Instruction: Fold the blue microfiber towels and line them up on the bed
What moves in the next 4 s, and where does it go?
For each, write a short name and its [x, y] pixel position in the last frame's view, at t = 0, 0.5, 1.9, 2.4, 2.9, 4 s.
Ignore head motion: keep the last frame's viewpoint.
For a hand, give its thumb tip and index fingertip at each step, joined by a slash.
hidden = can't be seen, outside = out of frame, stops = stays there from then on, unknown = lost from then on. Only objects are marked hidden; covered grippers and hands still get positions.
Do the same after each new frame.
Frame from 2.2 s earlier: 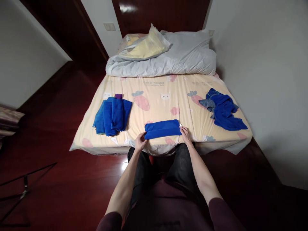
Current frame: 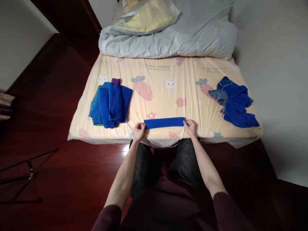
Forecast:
blue microfiber towel: [165, 123] [164, 123] [165, 121] [167, 120] [155, 115] [127, 111]
right hand: [183, 121]/[184, 121] [183, 121]/[186, 122] [178, 122]/[175, 117] [179, 123]/[176, 118] [166, 124]/[165, 120] [127, 120]/[129, 115]

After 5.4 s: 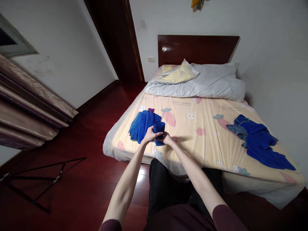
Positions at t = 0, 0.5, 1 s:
blue microfiber towel: [159, 132] [159, 130] [163, 126]
left hand: [163, 133]/[160, 130] [162, 131]/[152, 119] [165, 129]/[162, 122]
right hand: [157, 139]/[158, 134] [157, 138]/[161, 129] [165, 147]/[168, 137]

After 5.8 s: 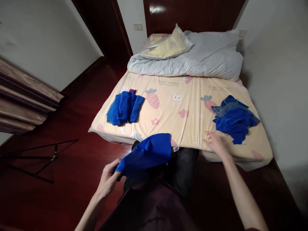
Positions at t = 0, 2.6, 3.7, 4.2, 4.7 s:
blue microfiber towel: [147, 154] [173, 134] [175, 120] [175, 123] [176, 123]
left hand: [125, 166]/[122, 173] [124, 101]/[125, 102] [137, 130]/[140, 130] [135, 134]/[138, 134] [142, 122]/[145, 119]

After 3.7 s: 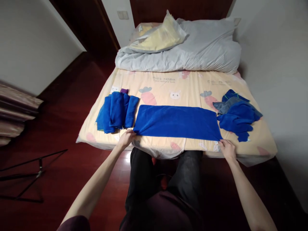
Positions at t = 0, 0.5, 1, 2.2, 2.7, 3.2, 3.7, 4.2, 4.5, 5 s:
left hand: [133, 136]/[137, 136] [132, 141]/[136, 140] [139, 126]/[142, 123] [154, 127]/[155, 120] [155, 128]/[155, 121] [143, 144]/[140, 134] [135, 146]/[133, 137] [140, 156]/[136, 146] [160, 161]/[163, 155] [184, 123]/[184, 116]
right hand: [219, 142]/[219, 142] [221, 145]/[220, 145] [219, 133]/[217, 127] [213, 112]/[211, 112] [200, 118]/[201, 112] [209, 135]/[212, 130] [210, 136]/[215, 129] [186, 133]/[189, 127] stops

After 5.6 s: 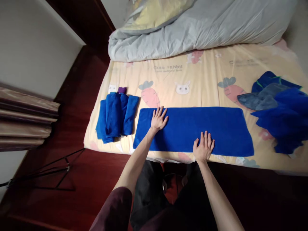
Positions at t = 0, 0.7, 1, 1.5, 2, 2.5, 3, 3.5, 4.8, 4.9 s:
left hand: [168, 117]/[167, 109] [152, 118]/[150, 110] [147, 128]/[146, 120] [159, 135]/[156, 125] [167, 137]/[165, 127] stops
right hand: [198, 140]/[202, 132] [198, 140]/[201, 132] [198, 140]/[201, 132] [198, 140]/[201, 132] [198, 140]/[201, 132] [179, 139]/[181, 130] [178, 134]/[178, 125] [218, 135]/[221, 126] [181, 127]/[179, 118] [188, 124]/[187, 116]

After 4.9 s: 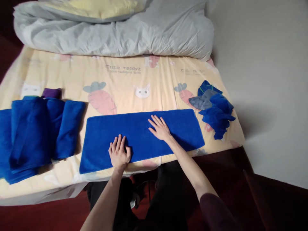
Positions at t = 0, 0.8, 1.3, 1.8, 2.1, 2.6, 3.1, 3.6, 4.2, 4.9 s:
left hand: [128, 147]/[125, 136] [128, 147]/[125, 136] [128, 147]/[126, 137] [128, 148]/[126, 138] [108, 165]/[104, 153] [124, 155]/[121, 144] [158, 127]/[158, 119] [112, 128]/[111, 118] [99, 142]/[96, 132] [99, 196]/[97, 183]
right hand: [150, 129]/[148, 120] [184, 116]/[185, 109] [198, 136]/[200, 128] [206, 141]/[205, 132] [206, 146]/[209, 137] [163, 141]/[167, 132] [164, 141]/[167, 132] [164, 141]/[167, 132] [164, 140]/[168, 132] [188, 154]/[193, 146]

